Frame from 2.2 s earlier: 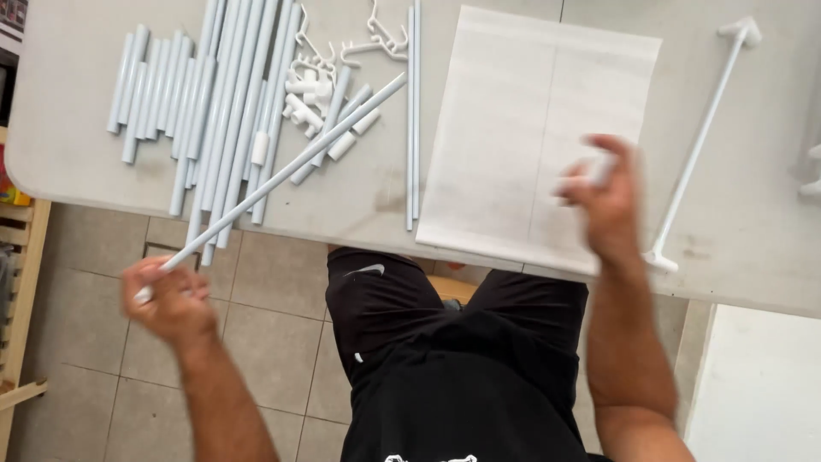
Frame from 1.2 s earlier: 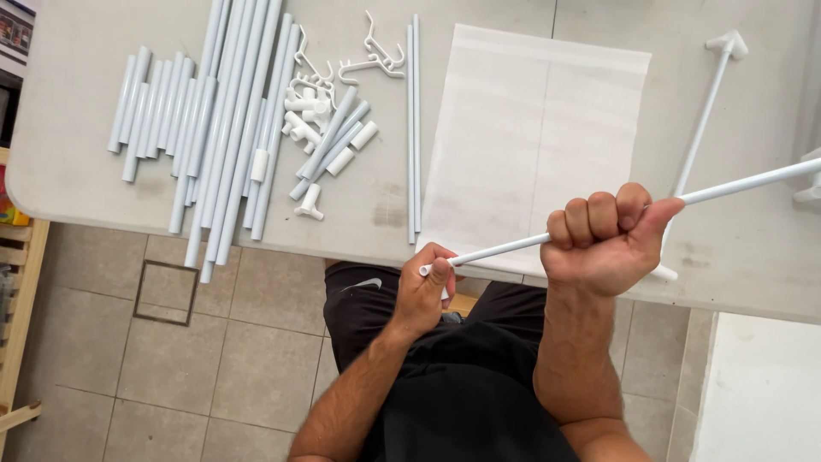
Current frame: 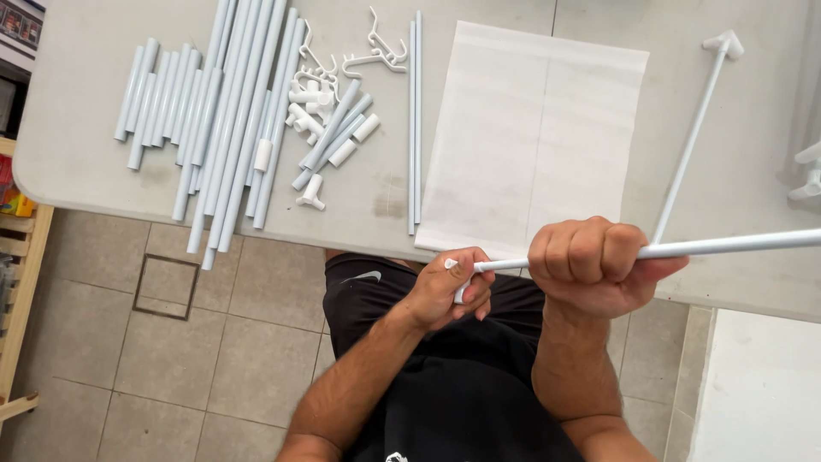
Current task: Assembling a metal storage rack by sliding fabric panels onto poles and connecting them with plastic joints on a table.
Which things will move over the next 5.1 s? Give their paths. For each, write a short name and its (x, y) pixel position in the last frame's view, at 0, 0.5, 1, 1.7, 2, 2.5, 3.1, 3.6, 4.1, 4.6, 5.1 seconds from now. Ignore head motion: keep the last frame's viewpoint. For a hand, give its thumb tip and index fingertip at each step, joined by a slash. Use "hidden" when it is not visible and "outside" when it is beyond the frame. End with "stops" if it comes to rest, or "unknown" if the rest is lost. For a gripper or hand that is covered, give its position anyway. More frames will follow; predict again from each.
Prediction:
pale blue metal pole: (635, 252) (640, 186) (633, 188) (651, 242) (616, 185) (721, 208) (643, 185) (631, 191) (626, 197) (556, 189) (529, 189)
white plastic corner joint: (459, 276) (475, 287) (469, 271) (470, 285) (455, 282) (396, 277) (405, 242) (413, 252) (433, 256) (438, 250) (452, 252)
left hand: (468, 250)/(493, 273) (496, 275)/(489, 257) (486, 268)/(489, 255) (487, 272)/(500, 285) (471, 266)/(469, 253) (418, 273)/(424, 274) (402, 228)/(418, 234) (418, 246)/(431, 248) (451, 264)/(444, 242) (434, 228)/(463, 252) (452, 261)/(473, 239)
right hand: (676, 240)/(616, 269) (654, 189)/(610, 209) (674, 191)/(624, 207) (733, 227)/(666, 250) (652, 178)/(613, 182) outside/(787, 214) (702, 151)/(689, 179) (692, 156)/(678, 184) (697, 159)/(673, 188) (482, 242)/(490, 222) (457, 252)/(462, 234)

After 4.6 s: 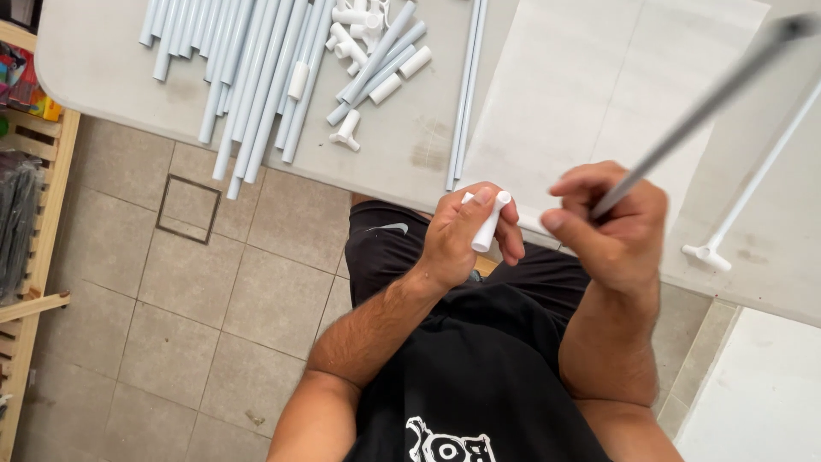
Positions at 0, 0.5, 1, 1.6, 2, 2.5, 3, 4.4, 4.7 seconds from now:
pale blue metal pole: (648, 164) (617, 161) (677, 190) (653, 172) (661, 175) (659, 187) (443, 101) (494, 50) (479, 49)
white plastic corner joint: (489, 216) (508, 222) (475, 206) (495, 231) (498, 232) (476, 227) (414, 180) (420, 30) (420, 30)
pale blue metal pole: (777, 151) (777, 151) (777, 151) (777, 151) (777, 151) (777, 151) (777, 151) outside (758, 117)
left hand: (490, 191)/(516, 222) (512, 232)/(532, 209) (484, 206)/(498, 184) (535, 232)/(523, 220) (538, 238)/(528, 222) (514, 228)/(509, 222) (442, 185)/(433, 181) (500, 177)/(493, 150) (468, 161)/(460, 130)
right hand: (542, 214)/(556, 193) (513, 222)/(523, 203) (795, 162)/(714, 167) (732, 145)/(679, 161) (741, 151)/(686, 164) (737, 154)/(676, 167) (434, 118)/(454, 82) (744, 207)/(747, 203) (720, 223)/(713, 209)

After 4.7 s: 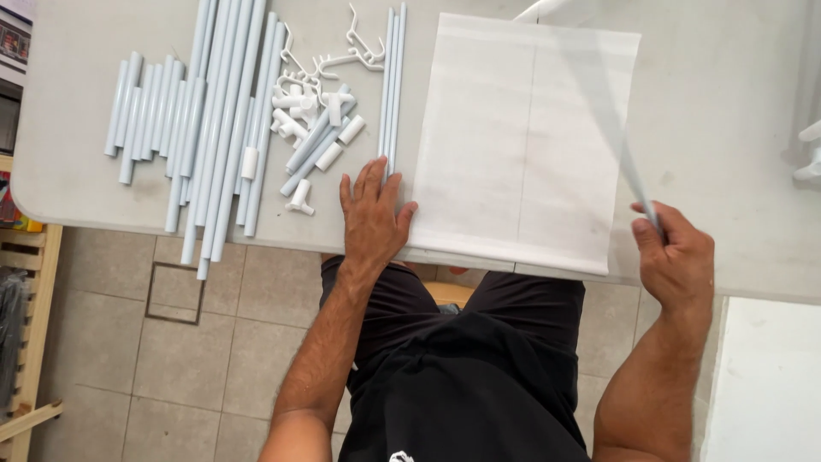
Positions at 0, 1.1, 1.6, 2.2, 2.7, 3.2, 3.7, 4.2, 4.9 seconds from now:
pale blue metal pole: (613, 135) (318, 291) (268, 245) (468, 264) (443, 268) (355, 283) (336, 267) (333, 261) (324, 269)
white plastic corner joint: (630, 258) (522, 263) (668, 262) hidden hidden (539, 220) hidden hidden hidden
white plastic corner joint: (539, 8) (177, 219) (155, 259) (447, 53) (479, 85) (518, 229) (510, 217) stops
left hand: (412, 204)/(398, 178) (448, 242)/(437, 226) (340, 228)/(338, 209) (511, 340)/(505, 336) (459, 206)/(466, 172) (443, 238)/(440, 225) (448, 234)/(437, 225) (450, 235)/(441, 236) (446, 237)/(438, 234)
right hand: (642, 221)/(635, 209) (488, 243)/(493, 262) (628, 241)/(622, 237) (491, 233)/(460, 240) (427, 265)/(426, 267) (557, 228)/(520, 194) (502, 226)/(504, 236) (504, 218)/(495, 236) (495, 224)/(493, 238)

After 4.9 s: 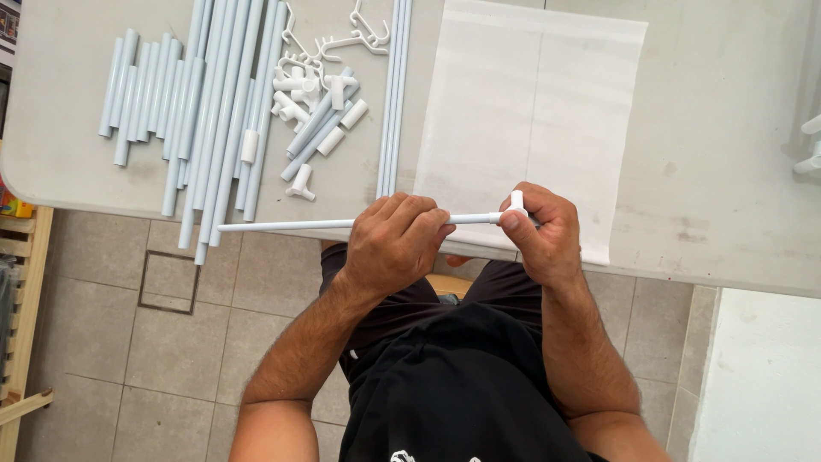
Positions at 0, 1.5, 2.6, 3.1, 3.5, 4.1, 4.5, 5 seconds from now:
pale blue metal pole: (359, 223) (337, 206) (361, 216) (366, 213) (364, 218) (372, 216) (367, 218) (375, 215)
white plastic corner joint: (514, 208) (518, 194) (532, 202) (547, 199) (546, 201) (559, 195) stops
left hand: (452, 222)/(444, 219) (448, 202)/(438, 202) (438, 221)/(418, 215) (427, 220)/(414, 210) (420, 224)/(409, 214) (424, 221)/(410, 208) (418, 227)/(404, 214) (413, 224)/(398, 212)
right hand: (502, 211)/(498, 225) (515, 190)/(499, 195) (516, 204)/(501, 209) (536, 202)/(515, 203) (534, 202)/(515, 210) (553, 195)/(528, 202) (551, 197)/(528, 211) (553, 203)/(529, 208)

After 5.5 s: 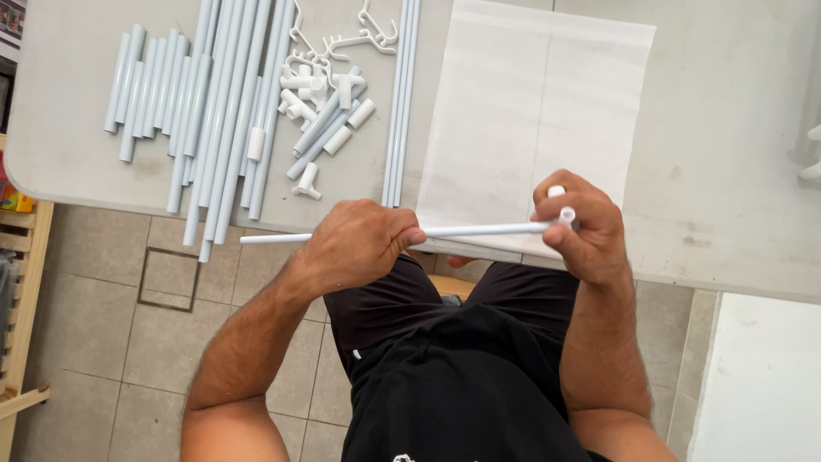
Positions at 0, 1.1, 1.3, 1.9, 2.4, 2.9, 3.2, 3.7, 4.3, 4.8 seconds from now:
pale blue metal pole: (390, 234) (399, 222) (385, 215) (397, 223) (395, 220) (385, 204) (347, 201) (353, 228) (338, 195) (325, 201)
white plastic corner joint: (564, 216) (583, 206) (577, 201) (579, 215) (582, 210) (593, 188) (564, 207) (535, 250) (552, 223) (559, 220)
left hand: (426, 227)/(401, 239) (419, 225)/(409, 213) (405, 217)/(395, 207) (404, 219)/(382, 228) (404, 226)/(385, 218) (429, 205)/(424, 195) (480, 221)/(472, 203) (473, 247)/(434, 254) (497, 236)/(484, 218) (498, 232)/(493, 219)
right hand: (545, 227)/(534, 218) (571, 210)/(552, 213) (577, 192)/(552, 216) (561, 221)/(549, 220) (573, 210)/(553, 224) (596, 184)/(559, 207) (545, 206)/(532, 227) (510, 264)/(513, 244) (530, 227)/(521, 232) (536, 229)/(522, 230)

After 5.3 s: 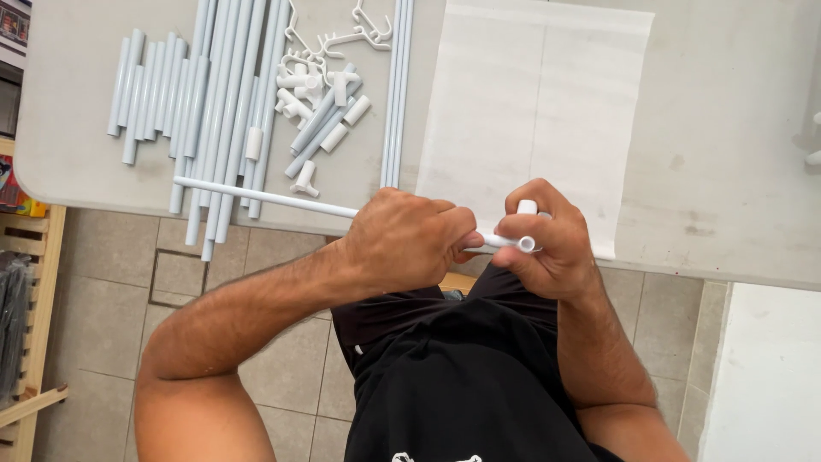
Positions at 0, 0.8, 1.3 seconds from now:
pale blue metal pole: (336, 210) (320, 205) (296, 205)
white plastic corner joint: (523, 240) (523, 238) (557, 217)
left hand: (477, 238)/(450, 243) (475, 241)/(459, 234) (507, 237)/(492, 227)
right hand: (498, 254)/(500, 236) (496, 250)/(494, 239) (534, 231)/(517, 228)

